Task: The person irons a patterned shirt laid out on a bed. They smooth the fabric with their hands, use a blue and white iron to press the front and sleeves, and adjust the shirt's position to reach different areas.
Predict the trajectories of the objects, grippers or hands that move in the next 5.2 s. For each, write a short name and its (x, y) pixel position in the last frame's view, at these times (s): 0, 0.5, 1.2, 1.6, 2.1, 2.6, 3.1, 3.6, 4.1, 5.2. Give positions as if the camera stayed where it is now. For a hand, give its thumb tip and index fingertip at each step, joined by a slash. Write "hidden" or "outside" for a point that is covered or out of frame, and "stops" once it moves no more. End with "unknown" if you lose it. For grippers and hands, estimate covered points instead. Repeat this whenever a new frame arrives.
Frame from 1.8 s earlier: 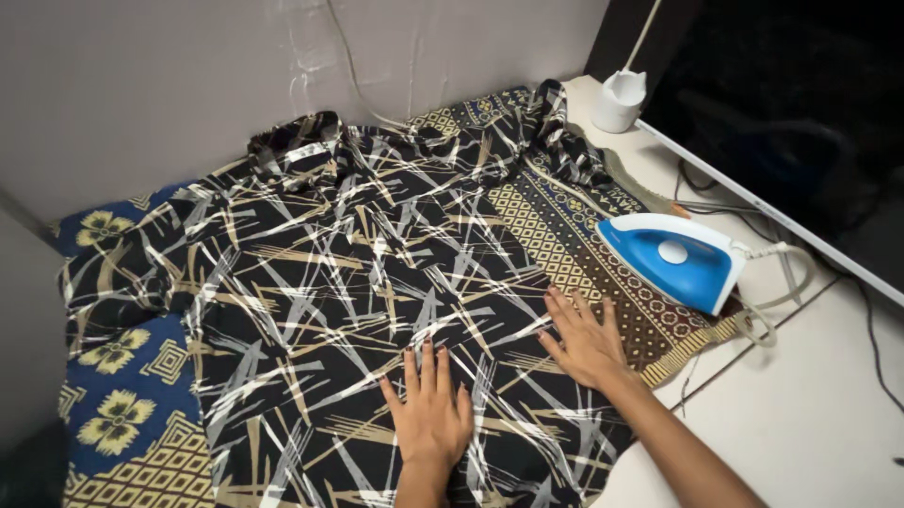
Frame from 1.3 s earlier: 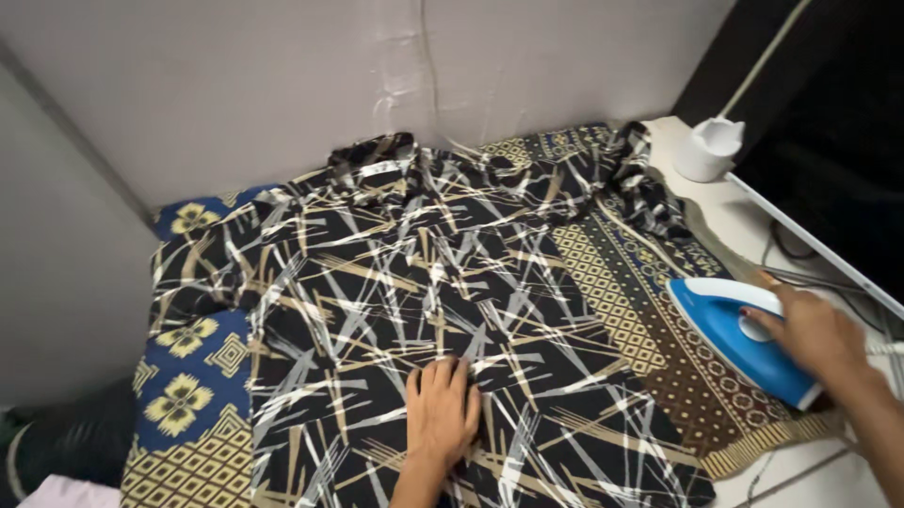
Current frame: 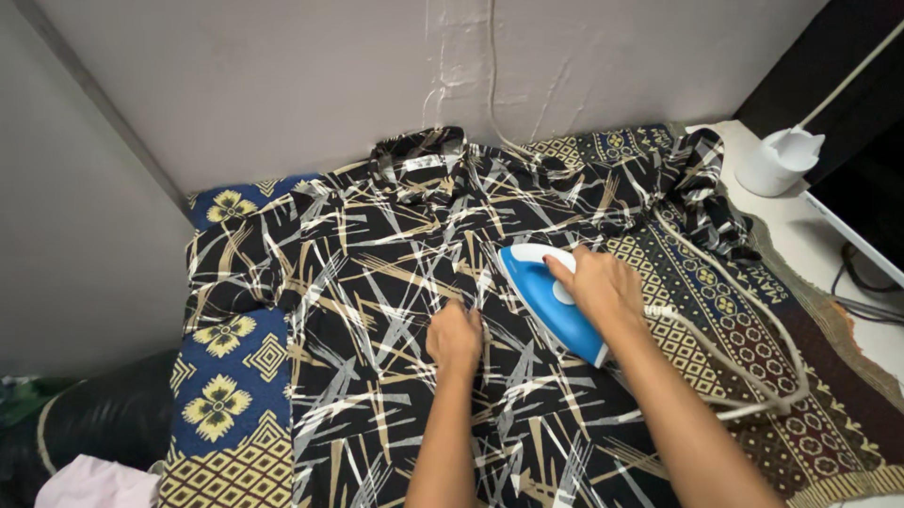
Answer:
blue and white iron: (557, 301) (557, 284) (524, 306) (500, 269) (489, 252) (526, 337) (519, 336) (543, 368) (553, 282) (551, 219)
black patterned shirt: (452, 325) (452, 327) (462, 331) (458, 325) (455, 329) (458, 334) (450, 329) (454, 330) (454, 330) (435, 281)
left hand: (476, 309)/(462, 313) (483, 325)/(468, 325) (489, 338)/(466, 329) (494, 372)/(476, 353) (509, 395)/(483, 376) (511, 404)/(509, 404) (539, 486)/(545, 483) (500, 427)/(503, 433) (485, 301)/(464, 255) (515, 148)/(517, 145)
right hand: (547, 260)/(578, 264) (542, 249)/(575, 251) (506, 273)/(539, 269) (480, 236)/(510, 231) (469, 215)/(491, 208) (512, 301)/(544, 295) (505, 300)/(535, 296) (532, 332)/(566, 332) (541, 247)/(571, 249) (540, 188)/(568, 189)

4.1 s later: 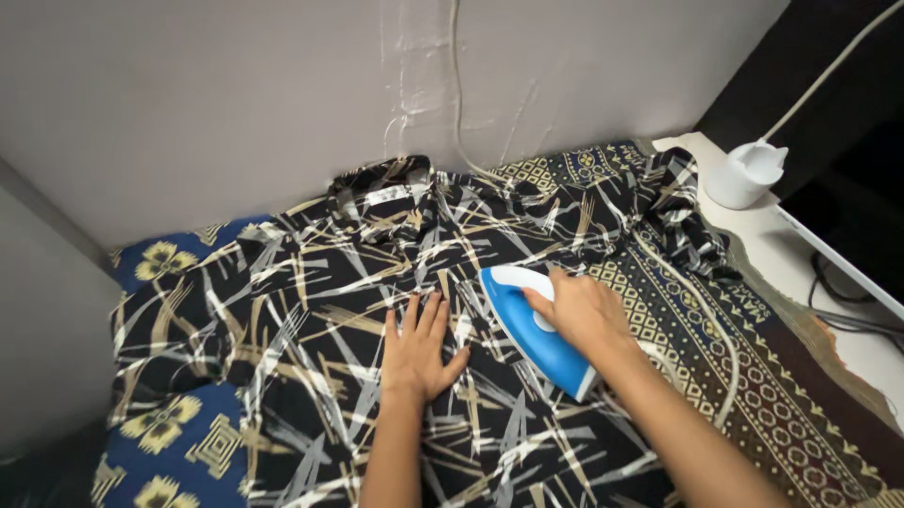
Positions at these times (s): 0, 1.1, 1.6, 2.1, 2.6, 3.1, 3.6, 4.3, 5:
blue and white iron: (540, 327) (531, 254) (526, 244) (509, 220) (498, 219) (489, 214) (518, 241) (465, 247) (484, 227)
black patterned shirt: (431, 367) (409, 316) (391, 308) (408, 308) (412, 302) (402, 313) (415, 320) stops
left hand: (467, 351)/(440, 300) (487, 178)/(489, 174) (497, 169)/(498, 172) (438, 170)/(441, 170) (438, 175)/(440, 168) (404, 230)/(395, 214) (398, 226)/(398, 217) (393, 222)/(393, 216) (387, 224)/(389, 218)
right hand: (525, 292)/(556, 290) (518, 224)/(546, 222) (515, 212)/(541, 213) (497, 184)/(523, 187) (479, 190)/(506, 185) (472, 185)/(492, 180) (504, 208)/(522, 204) (446, 218)/(472, 210) (465, 195)/(494, 193)

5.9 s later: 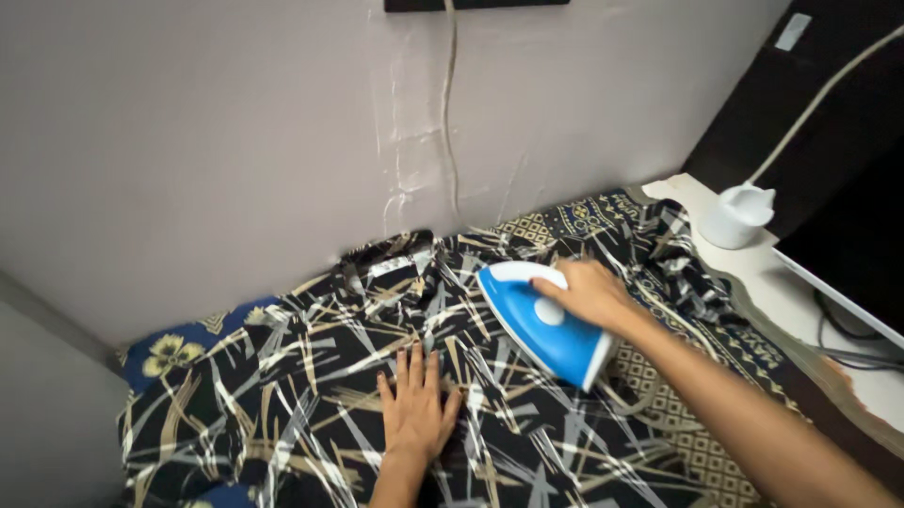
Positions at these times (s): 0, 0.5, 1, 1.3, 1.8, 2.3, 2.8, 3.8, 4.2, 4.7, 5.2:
blue and white iron: (548, 320) (533, 367) (514, 358) (525, 391) (482, 369) (531, 444) (584, 468) (566, 361) (525, 308) (514, 295) (550, 410)
left hand: (458, 392)/(431, 351) (464, 405)/(436, 364) (448, 411)/(425, 374) (433, 451)/(412, 408) (430, 452)/(408, 407) (459, 485)/(429, 441) (464, 469)/(433, 431) (494, 480)/(480, 427) (496, 493)/(480, 439) (498, 491)/(480, 438) (492, 481)/(466, 424)
right hand: (535, 285)/(556, 284) (514, 331)/(539, 325) (493, 321)/(517, 312) (505, 355)/(531, 346) (458, 331)/(483, 318) (510, 403)/(539, 392) (568, 427)/(593, 415) (549, 321)/(574, 318) (505, 270)/(527, 267) (494, 257)/(516, 249) (532, 371)/(548, 360)

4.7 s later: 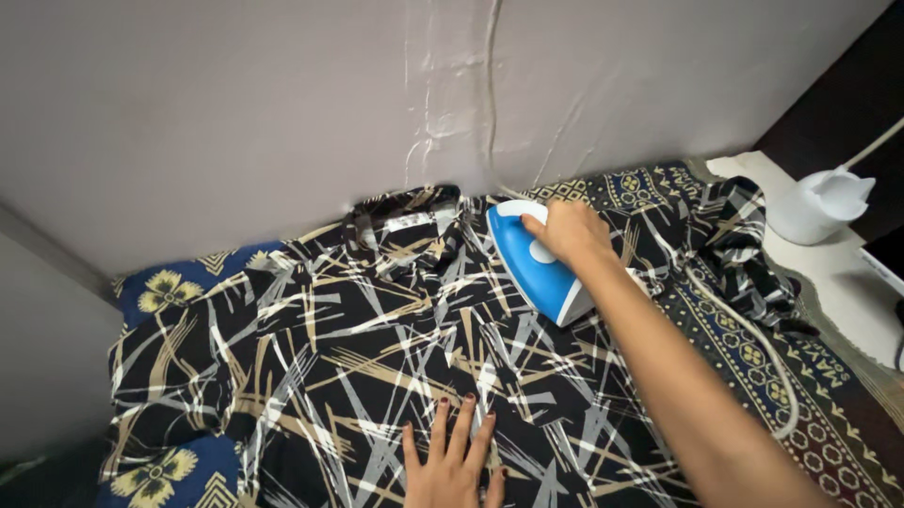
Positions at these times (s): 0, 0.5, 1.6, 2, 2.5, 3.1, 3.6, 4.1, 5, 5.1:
blue and white iron: (540, 261) (565, 390) outside (660, 472) (595, 333) (599, 494) (522, 391) (535, 346) (327, 382) (323, 356)
black patterned shirt: (428, 384) (428, 384) (428, 384) (428, 384) (428, 384) (428, 384) (428, 384) (428, 384) (482, 374) (479, 376)
left hand: (499, 464)/(486, 408) (493, 454)/(472, 392) (471, 429)/(457, 386) (487, 441)/(453, 389) (491, 442)/(458, 387) (484, 464)/(457, 399) outside outside (192, 391)/(192, 388) (182, 411)/(180, 420)
right hand: (523, 218)/(548, 212) (551, 347)/(570, 336) (584, 470)/(612, 455) (654, 420)/(680, 415) (588, 283)/(615, 292) (588, 449)/(617, 439) (501, 345)/(533, 337) (501, 299)/(533, 298) (302, 345)/(348, 334) (296, 319)/(340, 308)

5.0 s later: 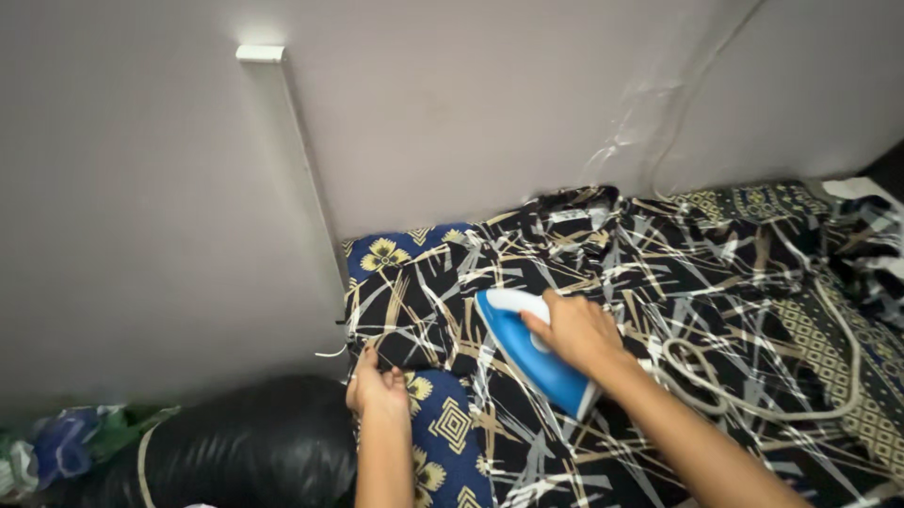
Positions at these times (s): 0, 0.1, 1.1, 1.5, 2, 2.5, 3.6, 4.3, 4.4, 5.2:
blue and white iron: (535, 349) (531, 327) (510, 281) (506, 303) (480, 282) (537, 384) (551, 281) (548, 408) (547, 402) (564, 484)
black patterned shirt: (614, 367) (618, 366) (604, 345) (605, 343) (608, 367) (608, 367) (608, 367) (608, 367) (608, 367) (622, 380)
left hand: (373, 349)/(372, 347) (374, 364)/(371, 372) (422, 257)/(403, 257) (356, 276)/(343, 279) (412, 330)/(396, 300) (446, 360)/(416, 330) (470, 409)/(444, 364) (476, 436)/(456, 427) (484, 452)/(462, 462) (488, 490)/(473, 504)
right hand: (521, 314)/(548, 311) (515, 293)/(540, 288) (491, 247)/(517, 242) (491, 276)/(509, 269) (461, 252)/(483, 246) (521, 353)/(542, 338) (535, 243)/(557, 243) (526, 372)/(548, 356) (522, 366)/(544, 349) (537, 451)/(556, 425)

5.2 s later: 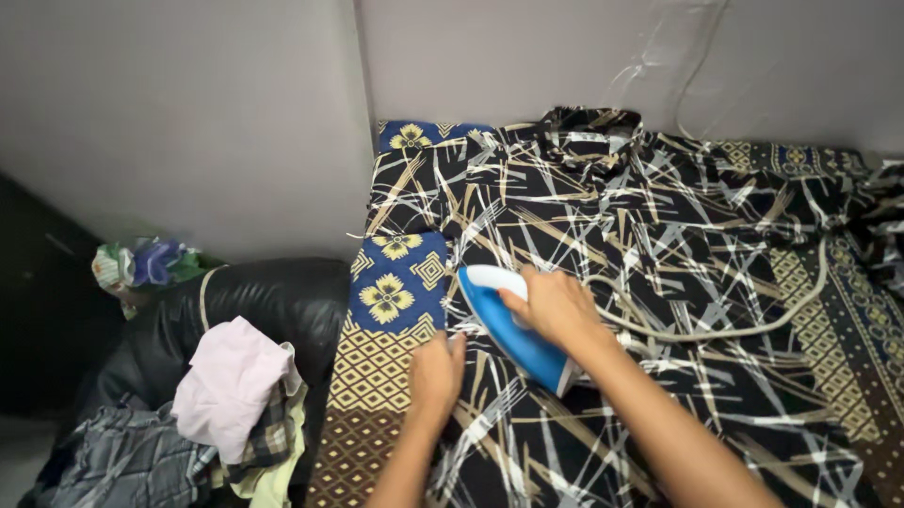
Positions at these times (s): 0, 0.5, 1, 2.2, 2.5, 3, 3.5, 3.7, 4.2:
blue and white iron: (517, 326) (495, 273) (499, 300) (500, 345) (501, 401) (528, 375) (578, 297) (586, 261) (546, 185)
black patterned shirt: (614, 303) (616, 308) (617, 309) (622, 316) (611, 321) (608, 319) (594, 312) stops
left hand: (460, 333)/(447, 346) (467, 438)/(452, 430) (467, 473)/(441, 476) outside outside (445, 504)/(426, 502) (484, 298)/(472, 260) (470, 278)/(454, 243) (469, 278)/(456, 242)
right hand: (499, 292)/(524, 285) (480, 238)/(508, 234) (480, 264)/(506, 254) (482, 313)/(507, 299) (482, 368)/(509, 353) (516, 336)/(546, 334) (578, 255)/(602, 253) (588, 220)/(609, 223) (541, 147)/(555, 149)

